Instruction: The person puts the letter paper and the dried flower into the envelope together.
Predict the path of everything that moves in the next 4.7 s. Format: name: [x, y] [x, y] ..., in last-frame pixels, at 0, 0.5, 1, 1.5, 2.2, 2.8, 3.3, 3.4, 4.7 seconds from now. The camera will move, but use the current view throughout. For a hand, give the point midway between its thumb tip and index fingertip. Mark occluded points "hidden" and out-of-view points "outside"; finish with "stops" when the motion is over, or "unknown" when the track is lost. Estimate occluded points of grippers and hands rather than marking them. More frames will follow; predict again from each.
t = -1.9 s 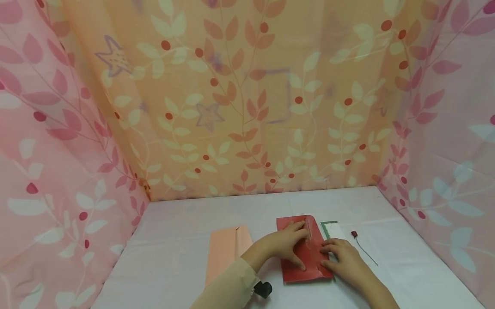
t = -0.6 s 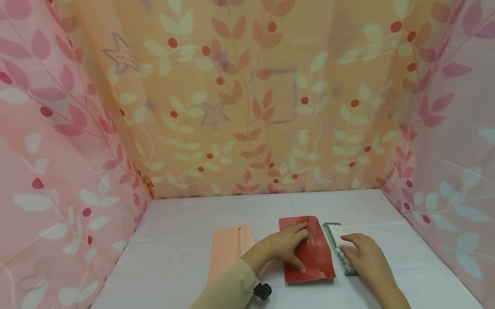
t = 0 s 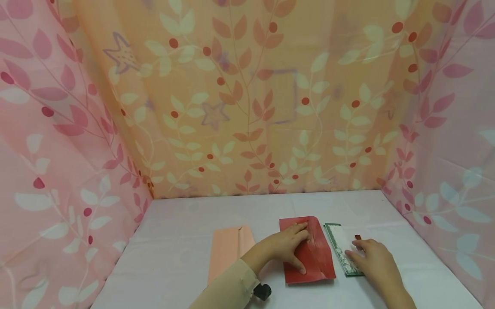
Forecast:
white letter paper with green border: [342, 247] [343, 248] [344, 249] [344, 246] [344, 252] [331, 243] [324, 245] [323, 245] [313, 246]
right hand: [350, 251] [349, 258] [351, 256] [352, 255] [353, 257] [341, 249] [333, 252] [332, 252] [314, 250]

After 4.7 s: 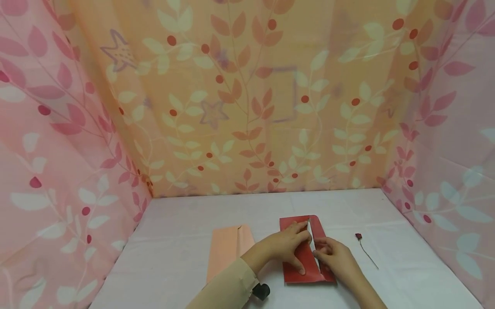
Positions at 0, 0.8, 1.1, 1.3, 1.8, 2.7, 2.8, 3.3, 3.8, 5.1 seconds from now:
right hand: [314, 249] [309, 243] [309, 244] [307, 246] [304, 249] [324, 241] [330, 241] [350, 242] [363, 244] [365, 255]

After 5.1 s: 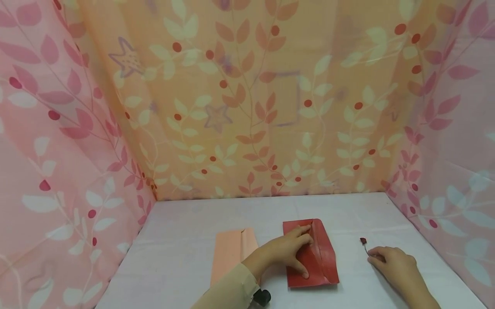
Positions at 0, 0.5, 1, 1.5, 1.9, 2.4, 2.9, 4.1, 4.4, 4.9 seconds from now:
dried red flower with thin stem: [367, 251] [367, 251] [367, 252] [368, 250] [368, 247] [358, 244] [345, 242] [320, 242] [317, 241] [312, 241]
right hand: [370, 259] [370, 259] [370, 259] [371, 257] [371, 254] [360, 250] [348, 249] [324, 248] [320, 248] [315, 248]

